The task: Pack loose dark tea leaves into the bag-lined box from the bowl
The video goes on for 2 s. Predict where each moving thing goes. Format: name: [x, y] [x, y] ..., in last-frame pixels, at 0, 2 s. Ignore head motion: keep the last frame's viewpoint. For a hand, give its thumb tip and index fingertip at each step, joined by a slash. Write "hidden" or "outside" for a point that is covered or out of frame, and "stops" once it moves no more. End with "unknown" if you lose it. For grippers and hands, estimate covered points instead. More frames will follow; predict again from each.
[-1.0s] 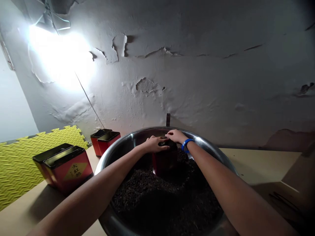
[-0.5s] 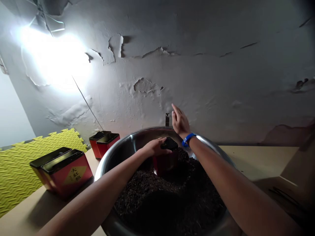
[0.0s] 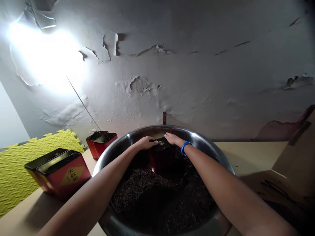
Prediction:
red tea tin with black top: [162, 156] [230, 144]
left hand: [159, 143]/[155, 142] [148, 149]/[147, 149]
right hand: [164, 134]/[165, 133] [225, 132]/[241, 129]

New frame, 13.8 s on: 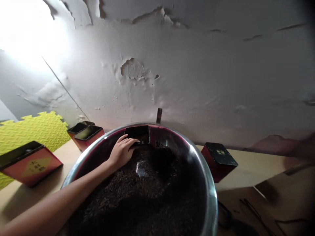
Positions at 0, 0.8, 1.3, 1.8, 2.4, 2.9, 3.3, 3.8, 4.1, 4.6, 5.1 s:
red tea tin with black top: [140, 136] [139, 133] [126, 124] [125, 123] [129, 127] [131, 129] [146, 146] [147, 152] [146, 154] [144, 158] [147, 159]
black tin lid with shiny gold underside: [137, 134] [131, 126] [117, 120] [118, 119] [121, 122] [124, 124] [142, 140] [134, 147] [128, 151] [120, 158] [119, 150]
left hand: [134, 148]/[140, 143] [125, 141]/[127, 136] [115, 132]/[116, 128] [117, 131]/[116, 127] [119, 134]/[120, 130] [122, 137]/[123, 132] [136, 154]/[140, 149] [121, 143]/[127, 135] [122, 149]/[127, 144] [119, 145]/[125, 140] [137, 156]/[139, 149]

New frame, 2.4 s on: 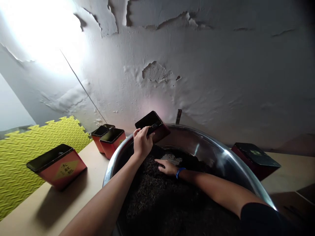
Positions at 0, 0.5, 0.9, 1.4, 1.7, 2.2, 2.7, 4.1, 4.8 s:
red tea tin with black top: [153, 128] [156, 129] [172, 147] [174, 154] [171, 155] [171, 160] [174, 161] stops
black tin lid with shiny gold underside: [149, 122] [152, 124] [172, 141] [163, 149] [158, 153] [149, 160] [149, 152] stops
left hand: [152, 133]/[152, 129] [156, 136]/[156, 131] [172, 154]/[176, 149] [156, 142]/[161, 134] [151, 149]/[155, 144] [152, 145]/[157, 140] [174, 156]/[173, 149] [167, 151]/[171, 151] [181, 142]/[184, 144]
right hand: [160, 167]/[155, 159] [171, 190]/[169, 185] [191, 174]/[191, 171] [188, 166]/[188, 146] [184, 163]/[182, 157] [179, 175]/[173, 170] [191, 159]/[183, 144] [189, 142]/[185, 143] [187, 145]/[181, 138]

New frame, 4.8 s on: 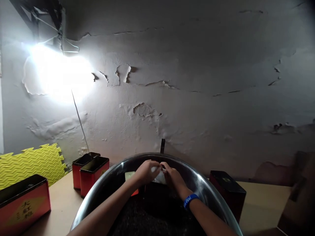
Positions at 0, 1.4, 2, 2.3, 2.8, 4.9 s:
left hand: [158, 167]/[161, 169] [148, 171]/[152, 171] [148, 173]/[153, 175] [154, 179]/[153, 166] [152, 181]/[153, 171] [146, 186]/[145, 187]
right hand: [164, 171]/[160, 164] [167, 176]/[170, 176] [169, 174]/[166, 171] [164, 180]/[168, 168] [165, 192]/[164, 175] [166, 205]/[166, 195]

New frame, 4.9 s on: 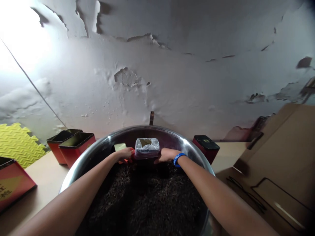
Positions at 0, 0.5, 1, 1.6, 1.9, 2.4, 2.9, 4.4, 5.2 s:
left hand: [137, 154]/[136, 155] [132, 146]/[133, 143] [138, 145]/[141, 144] [173, 179]/[172, 171] [173, 204]/[177, 182] [168, 195]/[172, 190] [165, 174]/[167, 177] [144, 141]/[150, 138] [163, 185]/[170, 179]
right hand: [156, 165]/[156, 158] [160, 132]/[156, 133] unknown

